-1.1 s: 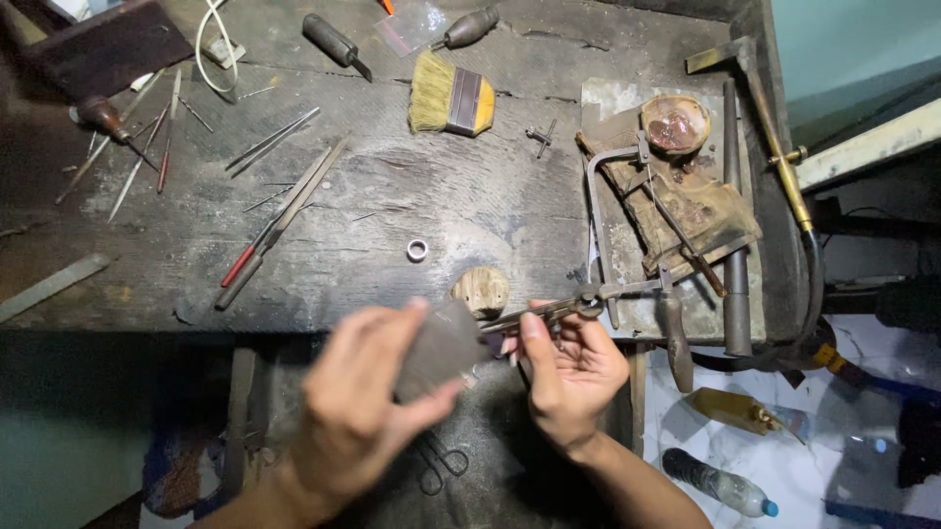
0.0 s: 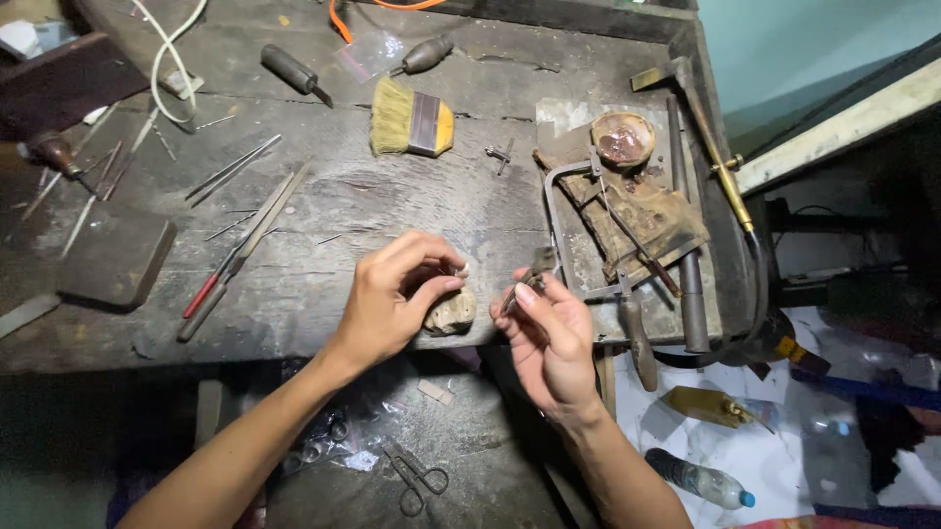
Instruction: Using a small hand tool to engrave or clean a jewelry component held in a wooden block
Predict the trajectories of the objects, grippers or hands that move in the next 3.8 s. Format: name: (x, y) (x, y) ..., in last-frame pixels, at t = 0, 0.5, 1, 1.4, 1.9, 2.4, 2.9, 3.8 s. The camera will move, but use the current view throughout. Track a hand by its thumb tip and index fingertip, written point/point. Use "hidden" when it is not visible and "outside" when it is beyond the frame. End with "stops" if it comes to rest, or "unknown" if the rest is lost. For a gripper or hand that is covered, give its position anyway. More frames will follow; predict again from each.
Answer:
metal spring dividers: (528, 281) (514, 290) (531, 283) (529, 261) (521, 265) (515, 266) stops
right hand: (522, 292)/(515, 276) (523, 307)/(496, 289) (504, 276)/(519, 278) (494, 282)/(510, 256) (490, 266)/(497, 264) (480, 266)/(487, 268) stops

